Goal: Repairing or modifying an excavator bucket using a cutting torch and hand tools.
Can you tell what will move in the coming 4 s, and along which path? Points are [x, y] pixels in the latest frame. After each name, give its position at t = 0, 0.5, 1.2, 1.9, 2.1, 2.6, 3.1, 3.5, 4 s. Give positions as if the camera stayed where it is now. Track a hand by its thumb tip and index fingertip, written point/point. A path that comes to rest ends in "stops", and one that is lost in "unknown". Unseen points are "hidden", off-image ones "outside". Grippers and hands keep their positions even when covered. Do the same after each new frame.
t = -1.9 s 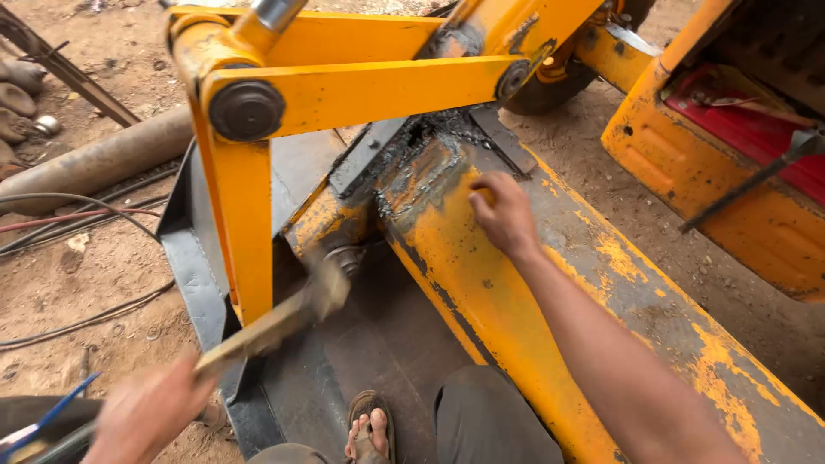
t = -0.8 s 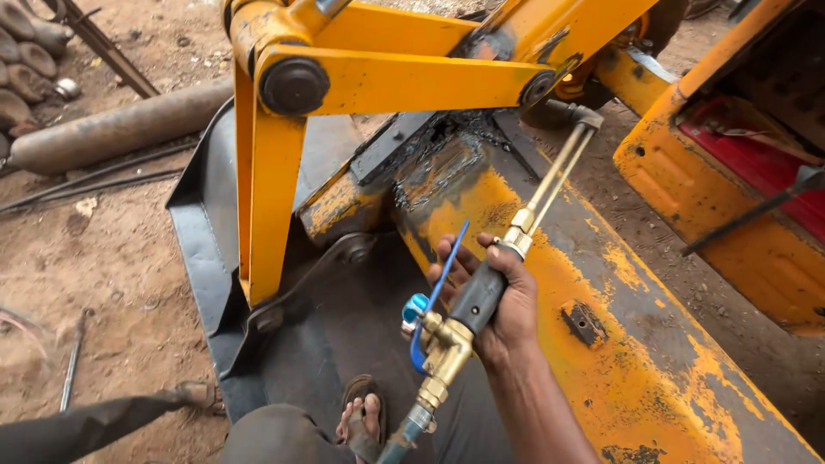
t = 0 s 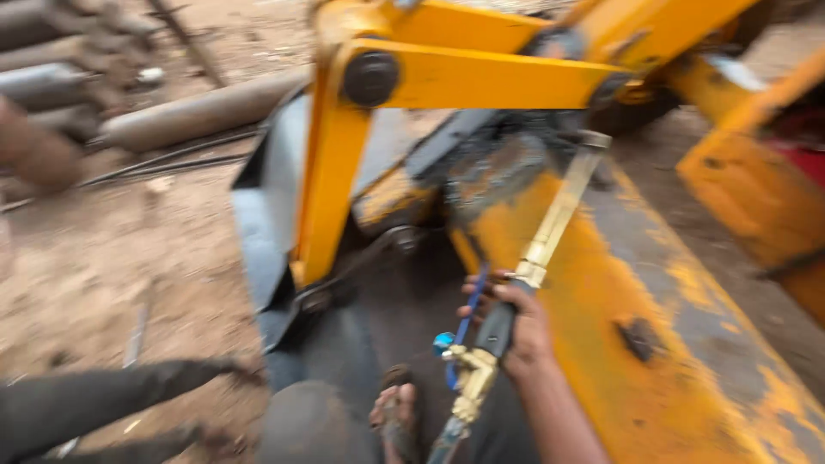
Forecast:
brass cutting torch with blue lever: [526, 280] [523, 286] [524, 295] [522, 290] [522, 290] [520, 288] [500, 272] [500, 267] [504, 260]
right hand: [499, 292]/[496, 276] [499, 299]/[496, 282] [512, 310]/[497, 273] [519, 288]/[485, 275] [520, 289]/[487, 277] [513, 286]/[489, 273] [491, 269]/[469, 260] [491, 266]/[466, 263] [496, 254]/[467, 255]

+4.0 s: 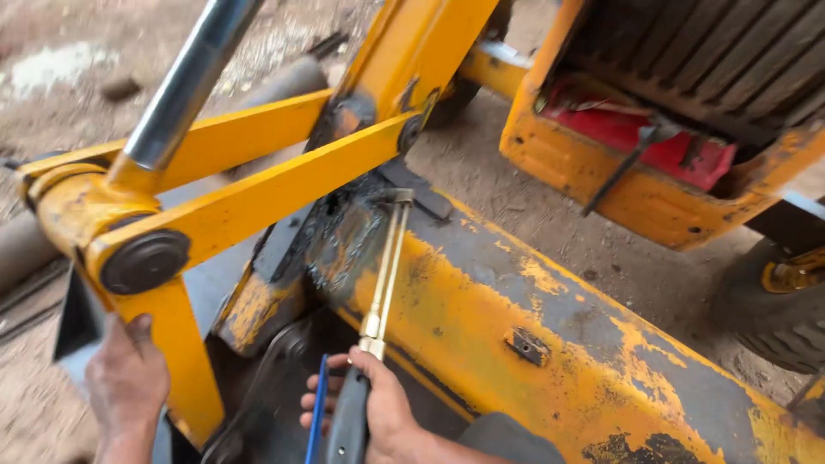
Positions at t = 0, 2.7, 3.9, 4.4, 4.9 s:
brass cutting torch with blue lever: [370, 348] [379, 323] [375, 343] [373, 334] [376, 340]
left hand: [144, 316]/[132, 321] outside [291, 447]/[321, 447] [325, 447]/[343, 441] [315, 419]/[345, 433]
right hand: [360, 349]/[334, 362] [373, 305]/[352, 334] [367, 340]/[340, 357] [363, 337]/[344, 350] [366, 335]/[344, 346]

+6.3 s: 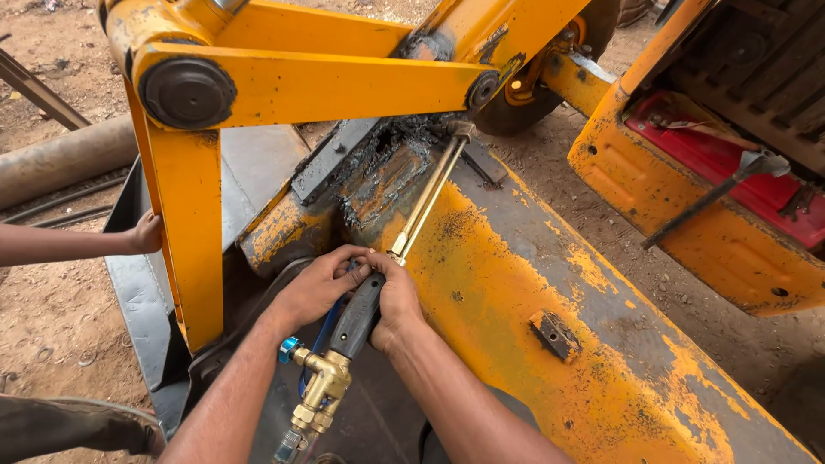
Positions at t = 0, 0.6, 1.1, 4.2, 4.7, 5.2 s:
brass cutting torch with blue lever: [391, 263] [393, 264] [393, 258] hidden hidden [355, 288]

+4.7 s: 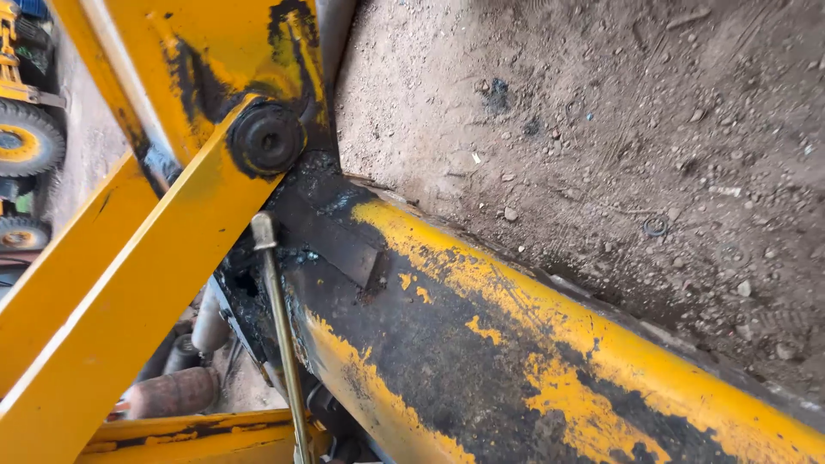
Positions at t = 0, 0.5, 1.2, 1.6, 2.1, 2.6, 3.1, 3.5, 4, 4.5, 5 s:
brass cutting torch with blue lever: hidden [340, 449] outside outside outside outside outside outside outside stops

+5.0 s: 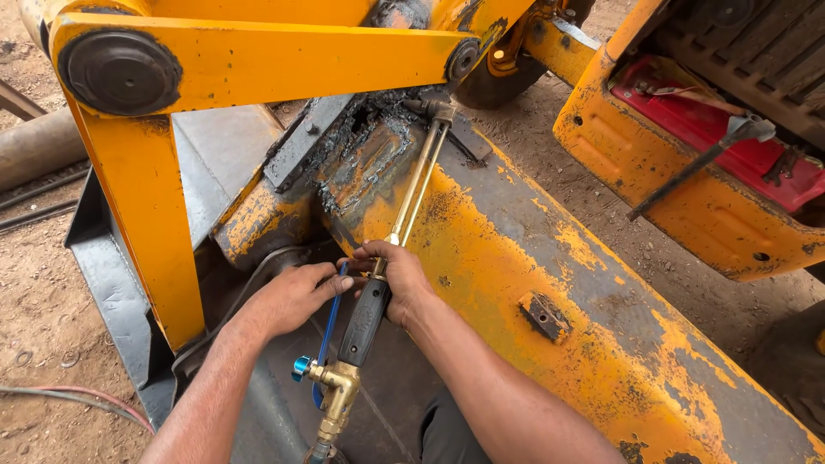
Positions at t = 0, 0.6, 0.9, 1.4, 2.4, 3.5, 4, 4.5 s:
brass cutting torch with blue lever: [385, 258] [385, 258] [386, 258] [385, 258] [385, 258] [383, 245] [386, 248] [371, 274]
left hand: [349, 280]/[336, 282] [349, 280]/[333, 290] [351, 282]/[335, 297] [348, 279]/[331, 294] [347, 279]/[328, 299] unknown
right hand: [366, 245]/[358, 252] [367, 246]/[356, 251] [369, 244]/[360, 253] [367, 246]/[359, 253] [370, 244]/[360, 251] [368, 228]/[360, 239] [368, 231]/[361, 241] [349, 270]/[335, 260]

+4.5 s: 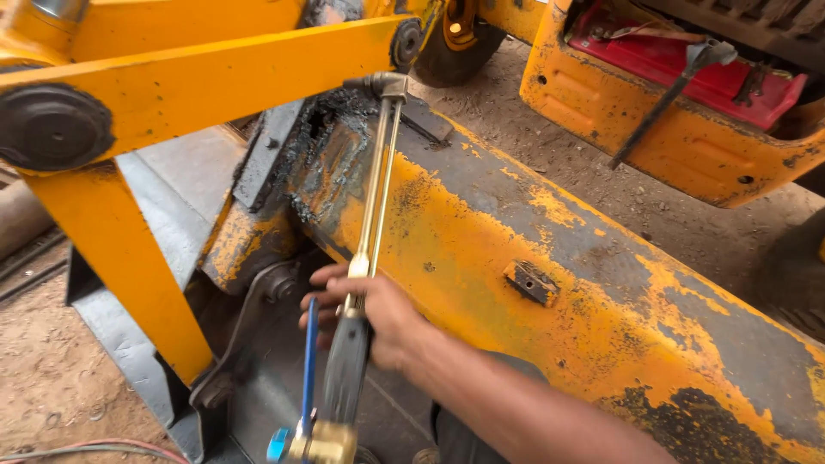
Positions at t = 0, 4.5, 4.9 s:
brass cutting torch with blue lever: [356, 286] hidden [316, 382]
left hand: [188, 308]/[167, 266] [194, 110]/[201, 116] [260, 127]/[218, 72]

